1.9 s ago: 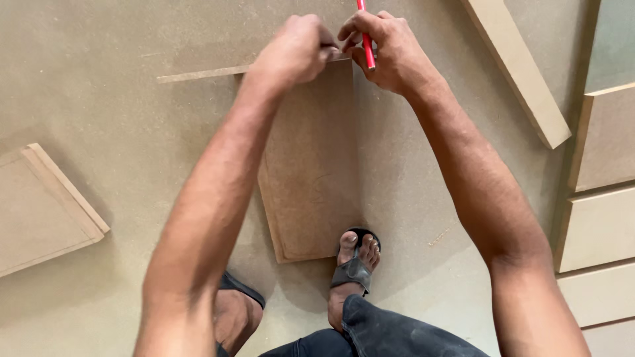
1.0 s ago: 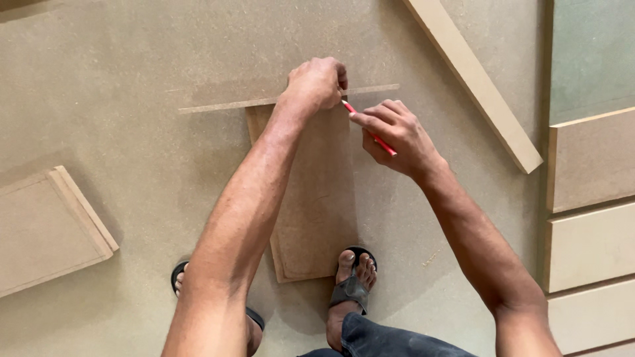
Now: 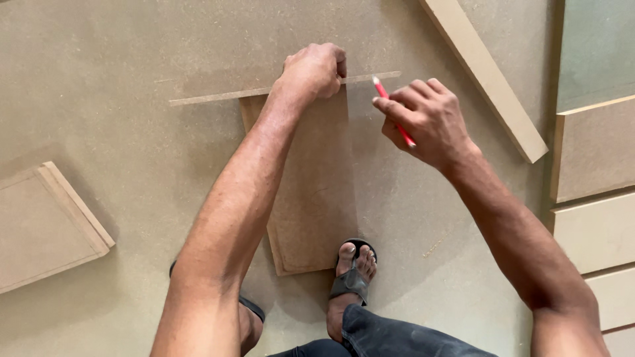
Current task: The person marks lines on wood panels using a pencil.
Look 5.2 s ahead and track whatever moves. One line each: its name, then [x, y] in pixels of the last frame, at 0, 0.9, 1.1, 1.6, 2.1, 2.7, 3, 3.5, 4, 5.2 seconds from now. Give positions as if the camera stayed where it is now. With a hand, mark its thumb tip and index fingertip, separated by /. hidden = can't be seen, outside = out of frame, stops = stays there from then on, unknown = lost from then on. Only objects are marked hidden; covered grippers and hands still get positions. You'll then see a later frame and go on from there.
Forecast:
red pencil: [394, 111] [515, 112] [510, 104] [444, 115] [426, 111] [346, 160] [354, 95] [346, 64] [347, 60] [305, 115]
thin wooden strip: [284, 89] [476, 44] [467, 37] [334, 113] [337, 133] [337, 101] [334, 72] [326, 71] [330, 66] [329, 71]
rectangular MDF panel: [304, 183] [299, 127] [309, 150] [373, 185] [378, 169] [368, 147] [363, 120] stops
left hand: [329, 82]/[340, 76] [356, 130]/[354, 105] [350, 119]/[337, 102] [367, 153]/[361, 138] [276, 150]/[279, 140] [264, 123]/[265, 114] [252, 89]/[259, 80] [257, 82]/[257, 78] [255, 80]/[257, 75] [260, 89]/[256, 85]
right hand: [387, 112]/[377, 101] [498, 111]/[502, 108] [494, 100]/[495, 97] [426, 119]/[425, 115] [415, 124]/[408, 116] [340, 198]/[334, 157] [333, 118]/[337, 91] [350, 74]/[332, 63] [350, 67]/[337, 59] [304, 119]/[288, 112]

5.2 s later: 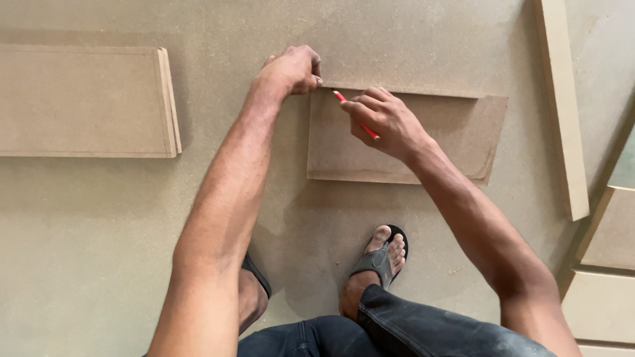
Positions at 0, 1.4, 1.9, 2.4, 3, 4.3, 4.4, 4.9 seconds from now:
red pencil: [356, 115] [415, 144] [418, 80] [405, 77] stops
thin wooden strip: [383, 89] [406, 82] [384, 95] [376, 95] stops
rectangular MDF panel: [403, 137] [325, 143] [286, 137] stops
left hand: [318, 86]/[315, 82] [326, 79]/[323, 78] [316, 97]/[316, 92] [345, 93]/[350, 90] [345, 90]/[349, 88] [336, 94]/[348, 87] stops
right hand: [354, 119]/[344, 107] [390, 143]/[414, 128] [402, 90]/[403, 81] [394, 88]/[389, 79] stops

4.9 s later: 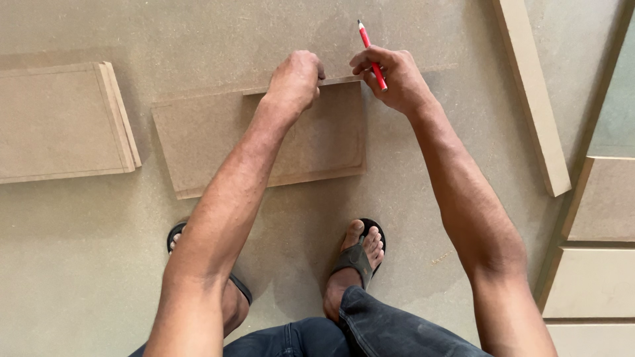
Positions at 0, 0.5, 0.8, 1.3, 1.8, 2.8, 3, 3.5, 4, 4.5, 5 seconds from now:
red pencil: [372, 56] [373, 57] [373, 56] [368, 54] [368, 51] [376, 107] [369, 106] [365, 112] [393, 72] [448, 67] [438, 75]
thin wooden strip: [347, 79] [349, 80] [347, 79] [349, 76] [349, 75] [350, 79] [347, 78] [349, 80] [354, 84] [417, 38] [397, 27]
rectangular MDF panel: [262, 139] [262, 139] [262, 139] [262, 139] [262, 139] [262, 139] [262, 139] [262, 139] [262, 139] [281, 140] [304, 173]
left hand: [309, 87]/[319, 77] [310, 88]/[320, 77] [310, 86]/[321, 76] [324, 74]/[337, 70] [333, 75]/[345, 67] [331, 79]/[355, 70] [331, 81]/[353, 71] [334, 83]/[354, 73] [336, 74]/[352, 52] [345, 150]/[343, 105] [359, 129]/[348, 94]
right hand: [362, 71]/[355, 63] [362, 71]/[356, 64] [363, 72]/[356, 64] [364, 73]/[352, 64] [365, 71]/[352, 60] [374, 112]/[365, 101] [367, 111]/[361, 100] [363, 118]/[358, 106] [386, 87]/[385, 74] [434, 68]/[434, 68] [424, 77]/[425, 76]

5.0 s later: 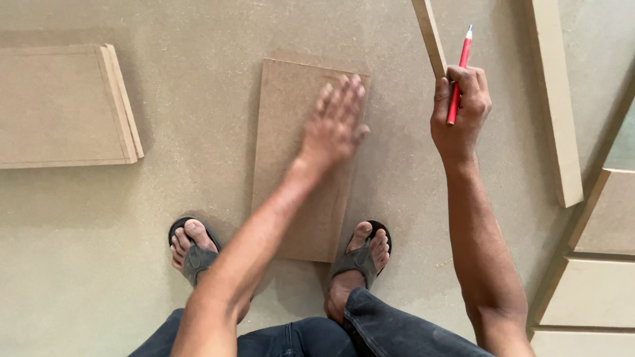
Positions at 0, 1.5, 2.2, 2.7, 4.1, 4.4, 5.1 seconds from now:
red pencil: [460, 75] [385, 63] [394, 59] [395, 59] [395, 54] stops
thin wooden strip: [425, 18] [325, 64] [328, 67] [329, 67] [329, 60] stops
left hand: [368, 123]/[362, 84] [281, 54]/[281, 49] [278, 58]/[277, 52] [278, 55]/[279, 52] [279, 49]/[281, 46] [279, 48]/[281, 44] [278, 44]/[281, 41]
right hand: [445, 76]/[447, 75] [369, 75]/[368, 67] [380, 73]/[382, 62] [380, 71]/[383, 62] [381, 67]/[382, 58] stops

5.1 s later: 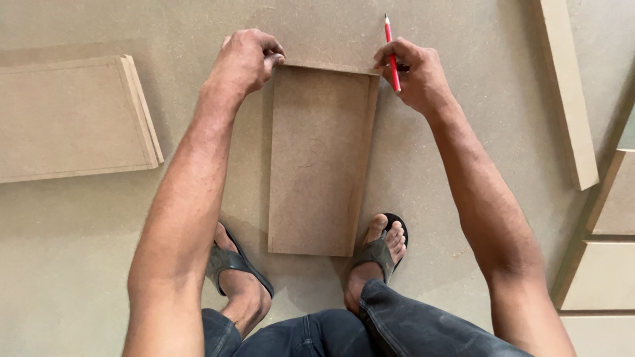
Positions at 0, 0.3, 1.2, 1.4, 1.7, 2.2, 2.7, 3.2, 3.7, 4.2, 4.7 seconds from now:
red pencil: [392, 55] [391, 56] [388, 56] [388, 56] [388, 57] [388, 58] [391, 55] [314, 106] [306, 109] [323, 118] [405, 50]
thin wooden strip: [329, 66] [328, 68] [329, 68] [329, 68] [331, 68] [330, 69] [339, 70] [346, 76] [348, 82] [347, 79] [338, 73]
left hand: [278, 58]/[280, 55] [279, 58]/[280, 54] [284, 63]/[280, 58] [284, 64]/[280, 56] [283, 66]/[280, 58] [280, 66]/[278, 58] [283, 66]/[280, 61] [286, 75]/[289, 66] [287, 81]/[287, 67] [285, 77]/[285, 66] [284, 73]/[282, 65]
right hand: [380, 67]/[380, 60] [378, 69]/[379, 60] [375, 71]/[376, 62] [375, 71]/[377, 62] [375, 72]/[376, 63] [378, 72]/[376, 64] [382, 59]/[375, 44] [305, 109]/[298, 96] [303, 110]/[296, 100] [316, 117]/[311, 109] [382, 74]/[386, 65]

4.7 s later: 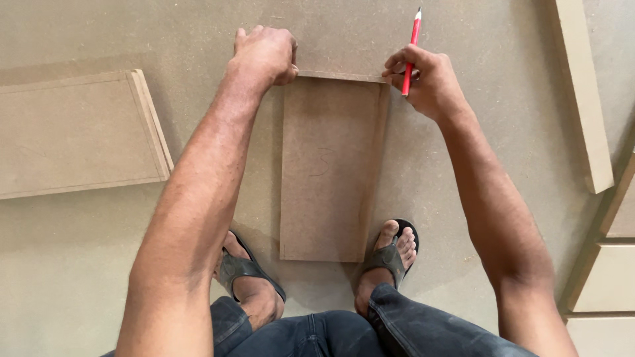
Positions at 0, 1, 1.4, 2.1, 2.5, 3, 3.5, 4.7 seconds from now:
red pencil: [412, 53] [408, 55] [401, 60] [399, 68] [415, 105] [388, 122] [382, 125] [470, 67]
thin wooden strip: [344, 76] [340, 80] [338, 81] [331, 90] [329, 89] [326, 86] [327, 87] [413, 32]
left hand: [291, 77]/[289, 69] [289, 81]/[286, 75] [296, 70]/[299, 69] [364, 84]/[368, 79] [359, 82]/[367, 84] [359, 88]/[365, 83] [363, 89]/[366, 81] [363, 133]/[349, 89]
right hand: [389, 77]/[393, 68] [392, 78]/[388, 68] [394, 81]/[384, 70] [390, 88]/[384, 71] [408, 105]/[404, 89] [386, 125]/[376, 111] [382, 124]/[372, 110] [438, 77]/[445, 71]

